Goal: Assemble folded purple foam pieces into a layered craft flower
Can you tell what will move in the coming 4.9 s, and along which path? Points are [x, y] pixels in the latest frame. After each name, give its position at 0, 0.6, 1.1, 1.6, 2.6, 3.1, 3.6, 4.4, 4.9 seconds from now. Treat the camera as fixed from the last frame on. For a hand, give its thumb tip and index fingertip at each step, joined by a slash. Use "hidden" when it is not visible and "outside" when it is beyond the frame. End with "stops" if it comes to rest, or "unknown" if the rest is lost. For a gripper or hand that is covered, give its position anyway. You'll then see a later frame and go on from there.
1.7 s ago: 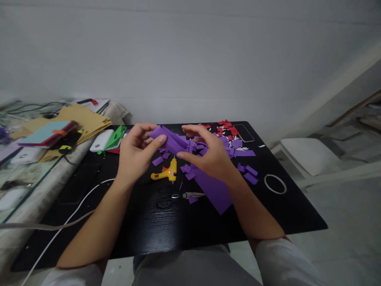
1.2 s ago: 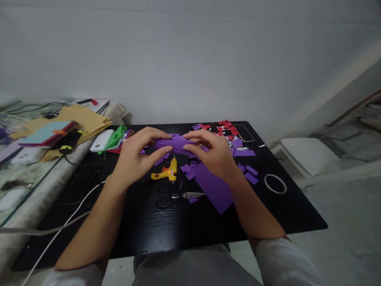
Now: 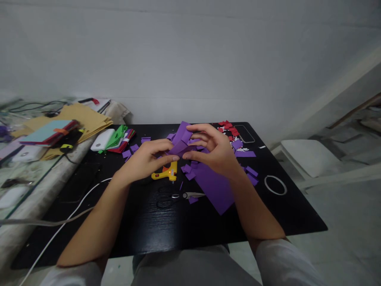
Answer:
long folded purple strip: [180, 139] [185, 136] [184, 137] [185, 144] [182, 145] [186, 144] [186, 145] [188, 142] [188, 139]
left hand: [179, 159]/[175, 162] [183, 162]/[185, 159] [179, 150]/[174, 160] [181, 153]/[175, 162] [179, 151]/[179, 137] [178, 150]/[184, 137] [179, 150]/[184, 138] [180, 149]/[176, 137] [174, 142]/[170, 136]
right hand: [182, 159]/[185, 129] [191, 164]/[186, 121] [196, 139]/[189, 125] [192, 138]/[195, 126] [189, 140]/[191, 131] [191, 138]/[196, 131] [192, 138]/[195, 133] [199, 133]/[203, 127] [204, 128]/[206, 118]

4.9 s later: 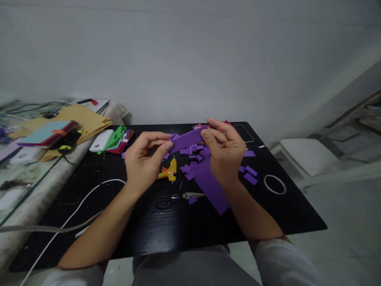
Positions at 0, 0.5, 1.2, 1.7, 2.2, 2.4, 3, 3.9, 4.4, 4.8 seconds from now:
long folded purple strip: [187, 139] [188, 138] [174, 136] [174, 140] [184, 166] [185, 162] [185, 157] [183, 158] [184, 164] [183, 163]
left hand: [173, 142]/[168, 137] [176, 144]/[175, 144] [158, 133]/[159, 136] [155, 134]/[157, 139] [173, 149]/[170, 156] [175, 149]/[172, 154] [172, 147]/[173, 141] [172, 144]/[170, 149] [180, 151]/[177, 154] [177, 149]/[175, 152]
right hand: [202, 129]/[204, 119] [204, 128]/[205, 118] [189, 136]/[189, 129] [186, 144]/[186, 139] [175, 165]/[178, 162] [173, 162]/[186, 163] [179, 156]/[182, 156] [174, 156]/[178, 158] [177, 149]/[182, 150] [179, 149]/[182, 150]

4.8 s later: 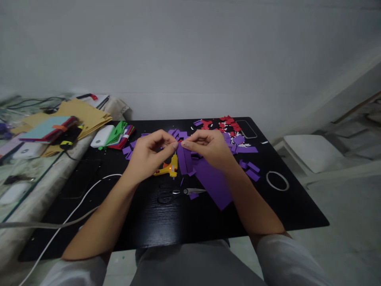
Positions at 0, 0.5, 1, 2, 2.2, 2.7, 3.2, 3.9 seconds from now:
long folded purple strip: [185, 159] [185, 161] [192, 187] [194, 194] [195, 193] [197, 189] [198, 188] [197, 192]
left hand: [178, 145]/[176, 147] [178, 145]/[175, 148] [188, 171]/[185, 173] [187, 180]/[186, 182] [186, 181]/[186, 181] [141, 154]/[142, 147] [126, 169]/[133, 160] [121, 155]/[129, 149]
right hand: [180, 145]/[184, 145] [179, 143]/[182, 145] [187, 167]/[187, 166] [191, 183]/[192, 177] [192, 181]/[193, 177] stops

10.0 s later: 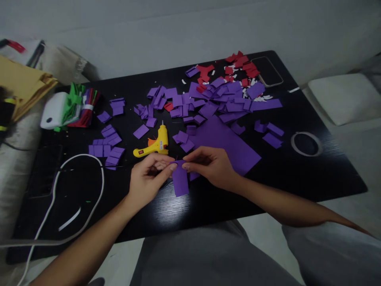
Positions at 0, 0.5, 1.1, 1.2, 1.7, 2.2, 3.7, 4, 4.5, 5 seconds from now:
long folded purple strip: [180, 178] [179, 178] [180, 187] [178, 188] [177, 189] [178, 189] [182, 189] [185, 182] stops
left hand: [176, 165]/[173, 163] [177, 165]/[172, 162] [176, 165]/[175, 161] [176, 164]/[174, 161] [180, 166]/[175, 162] [180, 166]/[175, 165] [179, 165]/[176, 167] [172, 168]/[177, 158] [178, 169]/[178, 168] [182, 172]/[178, 170]
right hand: [181, 169]/[184, 161] [182, 169]/[184, 159] [183, 170]/[180, 165] [184, 170]/[179, 161] [185, 178]/[179, 162] [185, 178]/[179, 162] [186, 168]/[179, 171] [185, 166]/[182, 162] [185, 168]/[181, 165] [185, 168]/[181, 166]

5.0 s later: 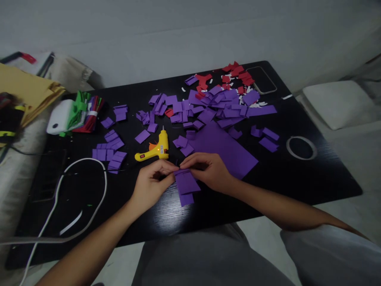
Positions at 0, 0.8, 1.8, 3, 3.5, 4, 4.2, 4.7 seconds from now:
long folded purple strip: [186, 185] [181, 182] [186, 202] [185, 196] [184, 190] stops
left hand: [182, 175]/[177, 173] [177, 172]/[175, 167] [171, 177]/[177, 176] [183, 176]/[179, 171] stops
right hand: [184, 171]/[181, 169] [179, 177]/[181, 171] [184, 174]/[185, 172] [185, 173]/[184, 169] [184, 173]/[184, 169] [183, 173]/[183, 170] stops

